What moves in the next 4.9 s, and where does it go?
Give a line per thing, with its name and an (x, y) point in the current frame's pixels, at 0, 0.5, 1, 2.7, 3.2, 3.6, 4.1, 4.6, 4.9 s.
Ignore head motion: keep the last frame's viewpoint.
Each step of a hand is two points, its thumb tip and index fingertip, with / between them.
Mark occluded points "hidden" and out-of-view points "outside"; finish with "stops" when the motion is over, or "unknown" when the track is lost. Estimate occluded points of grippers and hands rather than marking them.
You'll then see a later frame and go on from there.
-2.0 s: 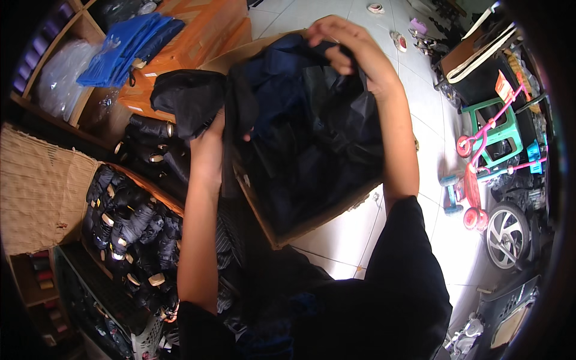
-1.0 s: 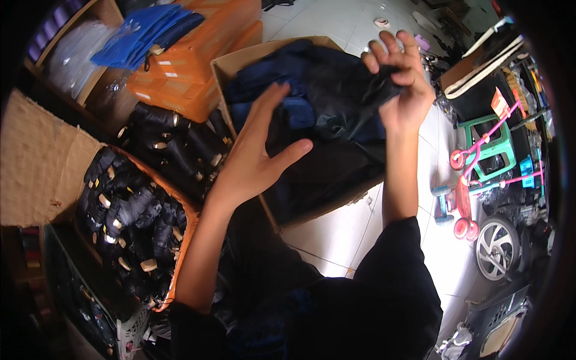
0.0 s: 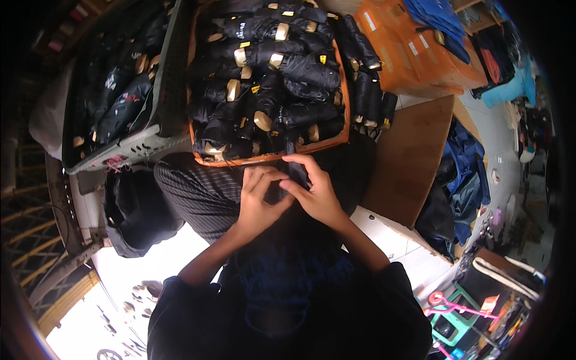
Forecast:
black umbrella sleeve: (293, 169) (280, 151) (260, 155) (255, 168) (286, 171) (299, 169) (282, 178) (285, 175) (286, 172)
left hand: (290, 193)/(285, 177) (262, 179)/(256, 175) (264, 177)/(251, 168) (307, 198)/(306, 196) (260, 175)/(254, 162) (219, 159)/(223, 151) (245, 177)/(243, 165) (255, 185)/(250, 177) (256, 171)/(253, 162)
right hand: (283, 185)/(286, 159) (289, 178)/(288, 163) (288, 184)/(293, 180) (286, 184)/(280, 166) (323, 155)/(300, 166) (337, 156)/(317, 174) (321, 184)/(299, 197) (312, 177)/(299, 181) (300, 196)/(294, 177)

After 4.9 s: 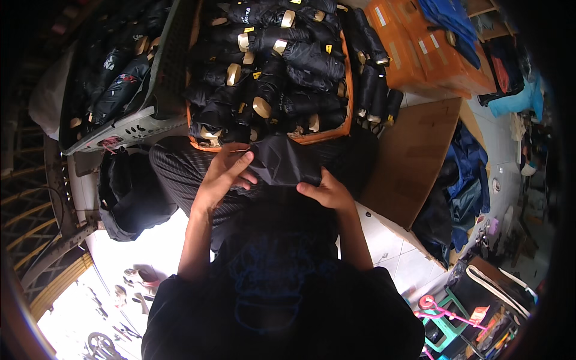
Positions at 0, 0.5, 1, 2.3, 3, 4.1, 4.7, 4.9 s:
black umbrella sleeve: (282, 162) (251, 165) (262, 183) (201, 116) (232, 104) (272, 135) (264, 136) (250, 140)
folded black umbrella with gold handle: (268, 85) (268, 85) (268, 85) (268, 80) (326, 152) (320, 178) (313, 184) (316, 181)
left hand: (251, 159)/(248, 149) (225, 151)/(222, 139) (249, 163)/(249, 161) (171, 112)/(153, 104) (236, 123)/(224, 105) (282, 149)/(281, 142) (282, 169)/(281, 164) (274, 172)/(274, 169)
right hand: (294, 187)/(290, 168) (309, 169)/(307, 166) (272, 163)/(275, 162) (253, 80)/(284, 67) (356, 148)/(310, 139) (308, 180)/(305, 151) (296, 194)/(302, 156) (297, 187)/(305, 146)

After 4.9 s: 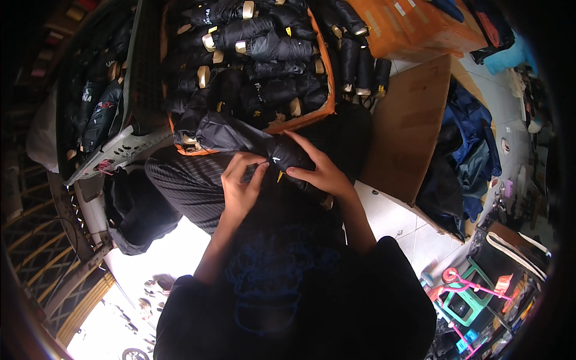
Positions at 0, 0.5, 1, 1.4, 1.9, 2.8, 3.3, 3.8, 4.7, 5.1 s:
black umbrella sleeve: (232, 137) (232, 132) (265, 115) (270, 116) (279, 132) (257, 135) (264, 134) (239, 145) (245, 150) (254, 148)
folded black umbrella with gold handle: (299, 167) (297, 177) (308, 183) (296, 187) (289, 200) (292, 204) (289, 205) (284, 205) (290, 214) (289, 210)
left hand: (262, 164)/(261, 161) (254, 157)/(252, 155) (271, 157)/(269, 152) (269, 166)/(268, 160) (266, 173)/(266, 168) (262, 176)/(260, 172) (264, 174)/(259, 166) (261, 179)/(257, 174) (265, 185)/(265, 182) (267, 194)/(262, 167)
right hand: (287, 175)/(289, 133) (297, 159)/(289, 148) (304, 170)/(293, 155) (287, 172)/(289, 159) (289, 182)/(294, 165) (302, 176)/(282, 172) (300, 177)/(281, 173) (289, 186)/(288, 163) (285, 205)/(283, 177) (284, 197)/(290, 161)

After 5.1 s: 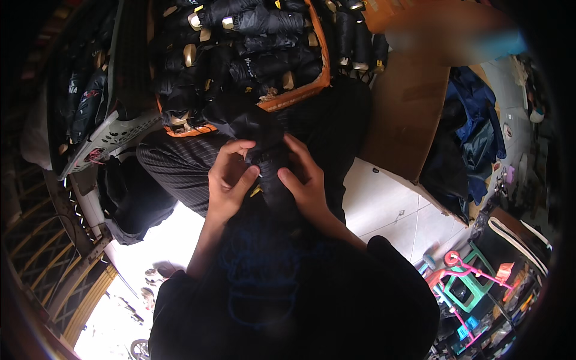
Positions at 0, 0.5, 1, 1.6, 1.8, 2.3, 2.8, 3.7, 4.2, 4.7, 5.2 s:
black umbrella sleeve: (243, 123) (249, 132) (256, 130) (272, 114) (266, 125) (274, 128) (284, 122) (288, 116) stops
folded black umbrella with gold handle: (279, 187) (283, 193) (293, 195) (294, 194) (300, 193) (294, 193) stops
left hand: (259, 172)/(253, 143) (267, 175)/(265, 158) (275, 178)/(278, 163) (276, 173)/(277, 162) (278, 174)/(281, 165) (280, 174)/(275, 158) (274, 176)/(272, 161) (283, 170)/(283, 165) (281, 168)/(283, 158) (277, 176)/(282, 173) (274, 172)/(276, 168)
right hand: (277, 174)/(283, 136) (281, 180)/(289, 142) (289, 182)/(297, 141) (287, 179)/(311, 141) (289, 180)/(306, 141) (304, 172)/(309, 146) (300, 180)/(309, 158) (317, 159)/(309, 158) (311, 163)/(310, 162) (306, 164)/(307, 164) (314, 162)/(313, 160)

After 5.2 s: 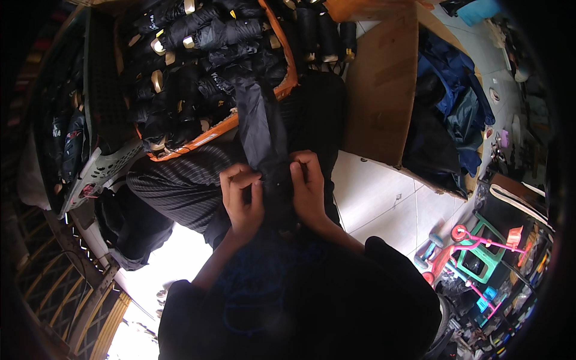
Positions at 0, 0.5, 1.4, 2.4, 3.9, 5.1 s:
black umbrella sleeve: (262, 126) (268, 133) (273, 122) (264, 131) (272, 141) (225, 125)
folded black umbrella with gold handle: (279, 200) (281, 202) (281, 199) (278, 205) (282, 202) (256, 194)
left hand: (255, 180)/(255, 177) (256, 182)/(256, 180) (271, 176)/(273, 167) (261, 185)/(263, 186) (262, 196)/(261, 186) (232, 145)/(252, 129)
right hand: (293, 164)/(292, 162) (294, 169)/(294, 169) (293, 160)/(278, 160) (280, 176)/(272, 163) (282, 175)/(271, 172) (251, 178)/(243, 165)

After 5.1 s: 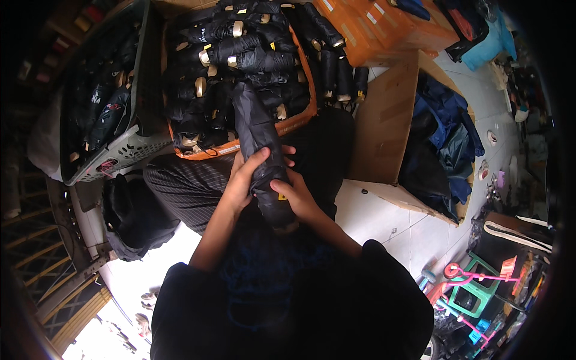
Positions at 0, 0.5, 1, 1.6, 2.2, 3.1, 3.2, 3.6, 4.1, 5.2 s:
black umbrella sleeve: (257, 133) (266, 126) (268, 126) (266, 130) (260, 161) (261, 160) (252, 159) (257, 168) (259, 175) (264, 174)
folded black umbrella with gold handle: (274, 196) (283, 190) (287, 188) (286, 194) (278, 216) (274, 217) (272, 216) (277, 225) (280, 229) (280, 229)
left hand: (264, 147)/(279, 140) (262, 166)/(261, 149) (270, 167)/(269, 161) (269, 180)/(269, 175) (258, 177)/(265, 151) (258, 186)/(285, 171) (257, 186)/(283, 166) (279, 203)/(288, 189) (281, 218)/(294, 194) (287, 213)/(297, 190)
right hand: (270, 183)/(263, 173) (274, 175)/(272, 159) (279, 167)/(281, 157) (284, 180)/(281, 156) (276, 200)/(271, 186) (276, 222)/(272, 207) (273, 220)/(269, 205) (284, 214)/(271, 207) (295, 209)/(271, 208) (284, 216)/(271, 202)

